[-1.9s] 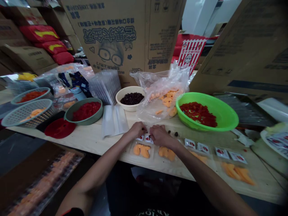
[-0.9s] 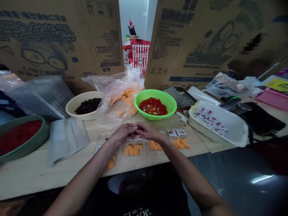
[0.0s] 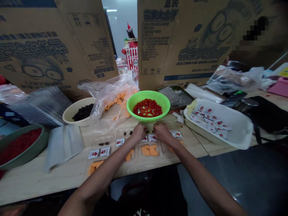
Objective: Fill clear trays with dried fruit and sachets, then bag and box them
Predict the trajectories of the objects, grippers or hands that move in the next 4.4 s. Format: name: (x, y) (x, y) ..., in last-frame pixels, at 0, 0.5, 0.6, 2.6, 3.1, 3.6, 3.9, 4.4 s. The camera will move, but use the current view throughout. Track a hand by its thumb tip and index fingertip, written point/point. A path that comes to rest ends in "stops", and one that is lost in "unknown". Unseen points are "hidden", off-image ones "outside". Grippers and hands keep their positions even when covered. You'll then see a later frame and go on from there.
dark dried fruit piece: (131, 133) (131, 133) (131, 133) (131, 133) (130, 130) (126, 123) (126, 110) (121, 113)
left hand: (146, 131)/(148, 133) (162, 124)/(160, 124) (165, 122)/(162, 123) (85, 110)/(85, 107) (130, 133)/(131, 130) (127, 123)/(126, 121) (129, 110)/(127, 109) (121, 113)/(121, 111)
right hand: (156, 132)/(154, 132) (161, 127)/(159, 124) (164, 124)/(163, 122) (144, 116)/(139, 112) (144, 109)/(145, 107) (142, 107)/(145, 105) (125, 112)/(130, 112) (122, 116)/(123, 114)

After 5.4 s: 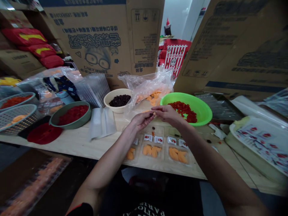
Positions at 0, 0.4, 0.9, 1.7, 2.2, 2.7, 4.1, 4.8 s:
dark dried fruit piece: (154, 113) (157, 123) (160, 133) (153, 132) stops
red dried fruit piece: hidden hidden hidden (142, 118) (122, 110) (128, 124) hidden hidden
right hand: (154, 112)/(152, 111) (161, 120)/(159, 120) (164, 133)/(160, 132) (158, 128)/(156, 129) (157, 125)/(154, 127) (154, 125)/(153, 127) (139, 134)/(136, 133) (134, 128)/(129, 125)

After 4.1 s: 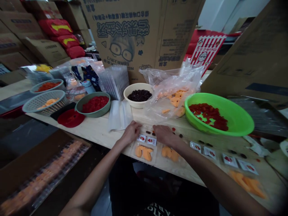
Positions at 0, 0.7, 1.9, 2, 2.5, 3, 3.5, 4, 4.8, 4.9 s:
left hand: (138, 129)/(142, 127) (138, 129)/(142, 126) (141, 126)/(143, 126) (141, 125)/(143, 125) (148, 128)/(149, 128) (144, 133)/(144, 134) (145, 126)/(147, 127) (147, 130)/(150, 132) (175, 131)/(177, 133) (178, 134)/(180, 135)
right hand: (158, 133)/(155, 131) (154, 126)/(147, 122) (151, 133)/(151, 129) (150, 133)/(149, 130) (165, 121)/(163, 123) (176, 126)/(172, 126) (175, 126)/(171, 128) (172, 127)/(168, 126) (201, 118)/(197, 115) unknown

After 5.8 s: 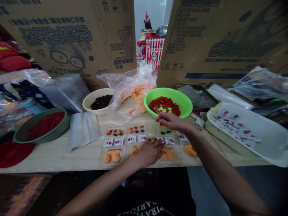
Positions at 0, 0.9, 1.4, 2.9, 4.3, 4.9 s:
left hand: (164, 154)/(165, 146) (153, 130)/(155, 129) (155, 131)/(158, 132) (155, 129)/(155, 129) (199, 154)/(196, 141) (175, 132)/(177, 132)
right hand: (159, 121)/(158, 121) (168, 127)/(162, 126) (163, 130)/(160, 128) (173, 133)/(168, 131) (171, 110)/(168, 109) (189, 128)/(183, 128)

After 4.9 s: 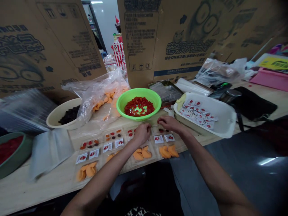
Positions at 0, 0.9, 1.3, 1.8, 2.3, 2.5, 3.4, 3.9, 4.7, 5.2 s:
left hand: (149, 129)/(152, 128) (151, 123)/(152, 123) (136, 115)/(138, 113) (138, 113)/(139, 112) (144, 128)/(148, 127) (152, 128)/(155, 128) (134, 116)/(136, 116) (138, 108)/(140, 107) (150, 126)/(150, 128) (152, 127)/(153, 128)
right hand: (161, 122)/(157, 123) (166, 121)/(162, 123) (170, 121)/(165, 121) (167, 126)/(166, 126) (169, 122)/(167, 122) (168, 125)/(167, 124) (161, 127)/(159, 125) (167, 122)/(165, 121) (168, 124)/(166, 122) (163, 127)/(161, 126)

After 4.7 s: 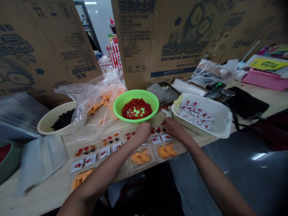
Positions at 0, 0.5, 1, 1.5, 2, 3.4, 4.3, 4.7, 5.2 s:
left hand: (148, 128)/(149, 130) (151, 129)/(151, 130) (147, 129)/(150, 131) (136, 117)/(140, 116) (146, 134)/(146, 135) (105, 171)/(102, 154) (82, 144)/(87, 144) (81, 152)/(84, 152) (95, 160)/(95, 147)
right hand: (167, 126)/(164, 124) (161, 129)/(160, 128) (159, 128)/(159, 126) (168, 127)/(163, 125) (171, 129)/(165, 127) (131, 151)/(127, 140) (125, 153)/(120, 143) (125, 154)/(121, 144) (163, 101)/(161, 98)

